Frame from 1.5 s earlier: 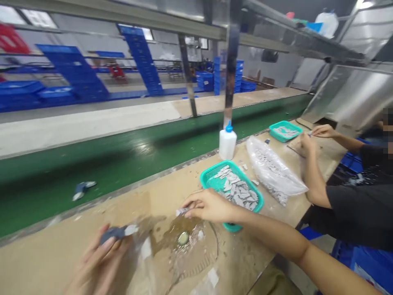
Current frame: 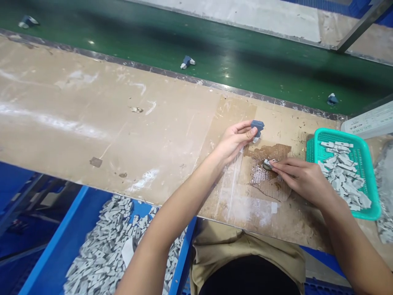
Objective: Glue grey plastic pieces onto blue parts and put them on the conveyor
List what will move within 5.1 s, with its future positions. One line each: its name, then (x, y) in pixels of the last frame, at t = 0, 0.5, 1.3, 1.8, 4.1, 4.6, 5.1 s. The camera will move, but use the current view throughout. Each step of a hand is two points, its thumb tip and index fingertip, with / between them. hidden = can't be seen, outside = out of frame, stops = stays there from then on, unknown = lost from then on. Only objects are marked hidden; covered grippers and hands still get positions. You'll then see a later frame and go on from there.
blue plastic part with grey tip: (257, 128) (255, 127) (278, 152) (281, 159) (236, 117) (228, 67) (230, 71)
small grey plastic piece: (268, 163) (272, 160) (295, 152) (284, 156) hidden hidden hidden
left hand: (260, 130)/(257, 124) (260, 126)/(255, 123) (282, 161)/(278, 151) (285, 167)/(281, 156) (246, 116)/(236, 113) (229, 64)/(224, 61) (235, 75)/(231, 71)
right hand: (277, 168)/(266, 166) (282, 167)/(269, 163) (305, 162)/(302, 152) (299, 164)/(291, 157) unknown

